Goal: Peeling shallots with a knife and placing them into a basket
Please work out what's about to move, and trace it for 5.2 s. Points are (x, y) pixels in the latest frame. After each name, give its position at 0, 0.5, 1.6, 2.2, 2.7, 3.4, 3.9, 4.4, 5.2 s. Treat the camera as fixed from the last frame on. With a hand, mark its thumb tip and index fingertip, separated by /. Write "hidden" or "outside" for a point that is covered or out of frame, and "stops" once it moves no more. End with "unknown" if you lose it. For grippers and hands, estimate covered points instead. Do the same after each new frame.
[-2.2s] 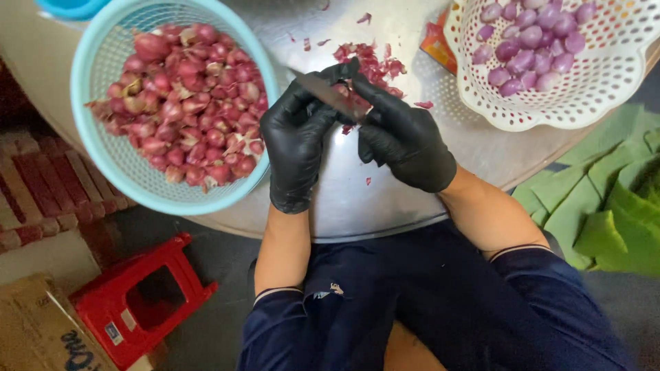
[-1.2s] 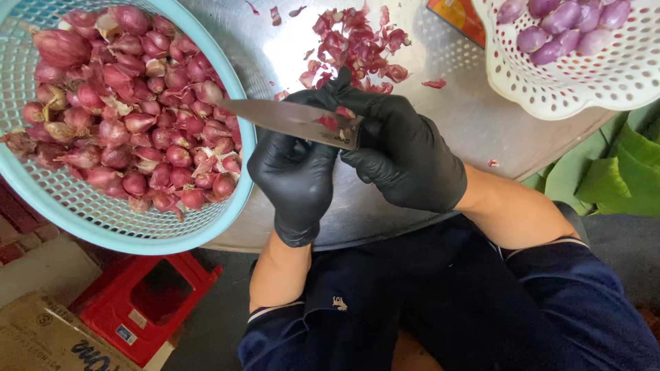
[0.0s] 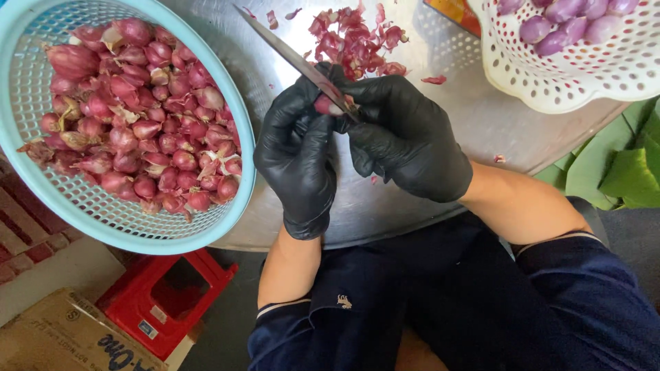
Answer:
kitchen knife: (315, 77) (319, 75) (301, 120) (315, 80) (349, 63) (303, 112) (303, 92) (341, 64) (299, 101)
left hand: (323, 118)/(304, 96) (315, 122)/(300, 96) (321, 123)/(305, 87) (334, 119)/(310, 94) (310, 117)/(310, 83) (310, 123)/(297, 84) (321, 125)/(298, 102) (317, 123)/(310, 90) (313, 115)/(301, 73)
right hand: (350, 126)/(340, 100) (358, 131)/(354, 95) (334, 144)/(326, 99) (357, 137)/(354, 98) (372, 114)/(364, 82) (349, 148)/(330, 91) (353, 137)/(334, 85) (373, 125)/(367, 72) (352, 147)/(327, 85)

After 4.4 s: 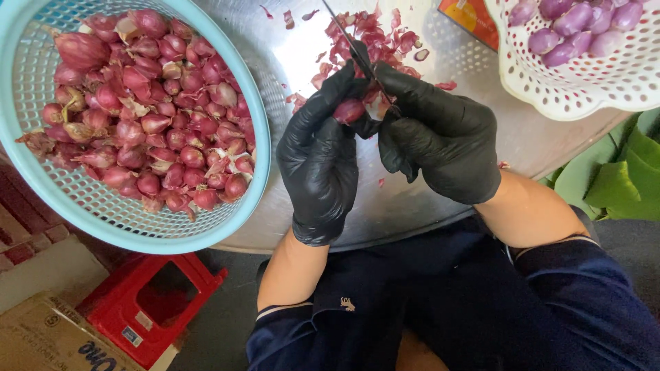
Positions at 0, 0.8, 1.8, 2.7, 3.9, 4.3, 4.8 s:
kitchen knife: (364, 65) (323, 100) (343, 78) (375, 77) (334, 86) (337, 82) (323, 90)
small purple shallot: (349, 111) (340, 104) (338, 106) (337, 105) (341, 109) (337, 103) (337, 103)
left hand: (337, 123)/(333, 89) (335, 114)/(325, 72) (331, 116)/(325, 71) (331, 114)/(327, 80) (339, 112)/(338, 74) (335, 112)/(315, 68) (331, 109)/(316, 61)
right hand: (392, 126)/(389, 74) (375, 146)/(350, 85) (382, 136)/(367, 90) (404, 125)/(383, 76) (380, 137)/(353, 90) (385, 140)/(363, 85) (372, 145)/(354, 87)

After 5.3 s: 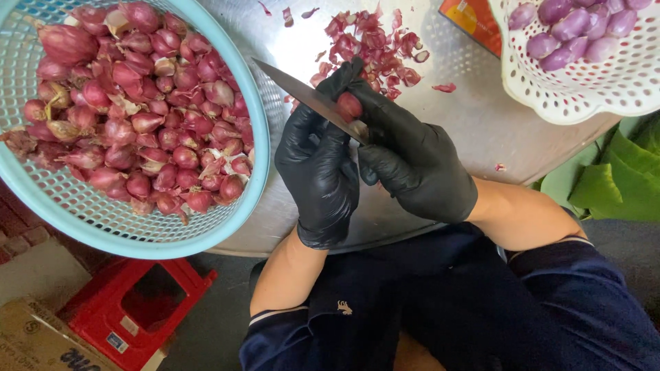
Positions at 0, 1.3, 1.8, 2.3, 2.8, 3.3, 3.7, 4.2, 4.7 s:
kitchen knife: (322, 106) (332, 98) (343, 84) (354, 78) (365, 68) (372, 17) outside (365, 38) (398, 47)
small purple shallot: (349, 105) (354, 110) (348, 110) (343, 114) (344, 109) (339, 130) (354, 107) (374, 78) (381, 100)
left hand: (352, 116)/(340, 76) (344, 114)/(333, 93) (351, 113)/(332, 85) (354, 120)/(327, 86) (346, 117)/(337, 84) (342, 131)/(324, 92) (633, 50)/outside (377, 86)/(364, 59) (368, 107)/(368, 110)
right hand: (361, 143)/(351, 88) (375, 143)/(361, 93) (385, 135)/(364, 90) (389, 131)/(364, 87) (396, 123)/(371, 79) (414, 61)/(392, 20) (431, 54)/(394, 25) (407, 99)/(377, 60) (374, 97)/(384, 72)

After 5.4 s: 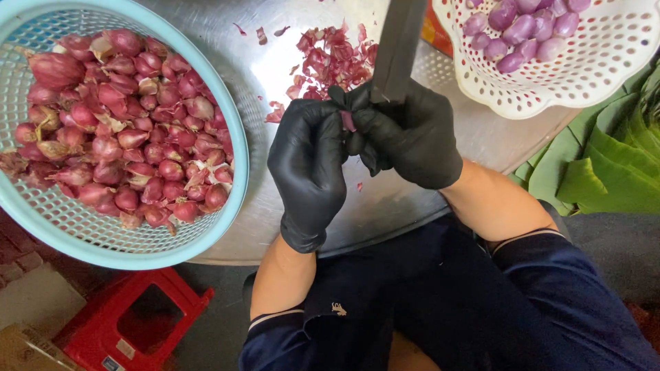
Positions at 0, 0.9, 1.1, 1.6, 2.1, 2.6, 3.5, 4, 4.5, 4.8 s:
kitchen knife: (394, 64) (426, 51) (559, 28) (497, 36) (430, 44) (375, 50) (381, 75) (346, 99) (303, 138) (300, 150)
small purple shallot: (348, 121) (336, 108) hidden hidden hidden hidden hidden hidden hidden hidden
small reddish shallot: hidden hidden hidden hidden hidden hidden (171, 152) (232, 136) (315, 123) (316, 131)
left hand: (327, 112)/(343, 123) (319, 106)/(331, 115) (339, 100)/(327, 86) (337, 119)/(321, 87) (190, 204)/(171, 204) (182, 207)/(185, 209) (158, 168)/(139, 133) (249, 141)/(229, 113) (327, 127)/(291, 99) (327, 133)/(297, 110)
right hand: (354, 113)/(353, 102) (372, 86)/(371, 97) (491, 43)/(496, 87) (506, 66)/(479, 79) (426, 86)/(369, 45) (389, 101)/(354, 61) (376, 116)/(344, 89) (378, 146)/(340, 80) (345, 153)/(326, 110) (340, 167)/(327, 119)

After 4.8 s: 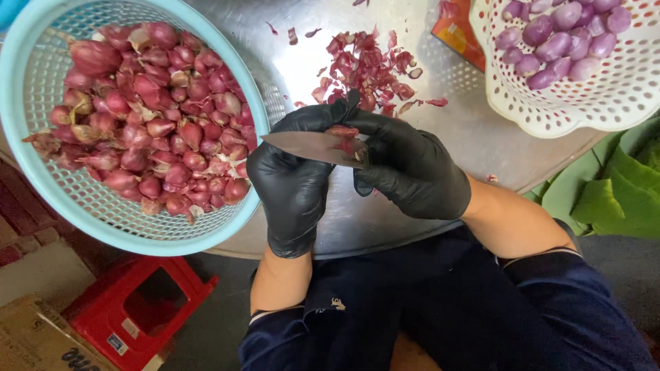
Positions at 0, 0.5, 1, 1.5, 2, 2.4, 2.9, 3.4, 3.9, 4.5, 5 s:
kitchen knife: (324, 148) (317, 160) (332, 125) (370, 117) (367, 124) (339, 131) (325, 146) (341, 117) (328, 130) (329, 136) (337, 115)
small reddish shallot: (341, 132) (341, 138) (356, 134) (346, 126) (348, 130) (334, 132) (341, 130) (344, 130) (345, 131) (350, 133) (356, 130)
left hand: (352, 135)/(325, 110) (343, 146)/(333, 124) (357, 146)/(339, 123) (339, 141)/(324, 113) (347, 139)/(337, 112) (332, 139)/(336, 131) (350, 139)/(327, 116) (347, 140)/(330, 121) (339, 140)/(330, 120) (348, 142)/(340, 124) (360, 139)/(354, 127)
right hand: (361, 168)/(352, 120) (354, 174)/(340, 136) (370, 160)/(369, 128) (388, 152)/(383, 118) (386, 148)/(379, 117) (373, 162)/(362, 103) (362, 176)/(350, 98) (380, 156)/(354, 114) (371, 167)/(349, 122) (368, 167)/(362, 124) (370, 155)/(370, 127)

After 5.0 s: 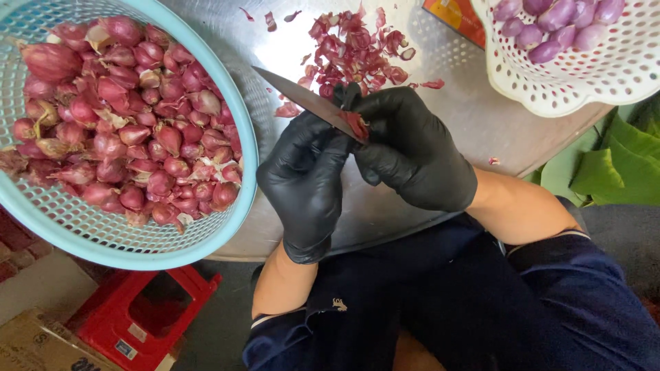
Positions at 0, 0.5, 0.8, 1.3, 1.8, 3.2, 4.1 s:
kitchen knife: (322, 108) (311, 115) (324, 102) (368, 64) (338, 116) (332, 81) (314, 116)
small reddish shallot: (343, 124) (341, 120) (339, 121) (323, 120) (327, 120) stops
left hand: (349, 134)/(341, 120) (356, 134)/(339, 121) (330, 130)/(321, 108) (317, 127)/(313, 100) (325, 126)/(312, 102) (329, 126)/(322, 103) (333, 130)/(316, 116)
right hand: (362, 150)/(360, 118) (352, 151)/(338, 121) (364, 148)/(358, 113) (389, 115)/(390, 85) (383, 148)/(348, 89) (375, 125)/(354, 82) (365, 148)/(344, 106)

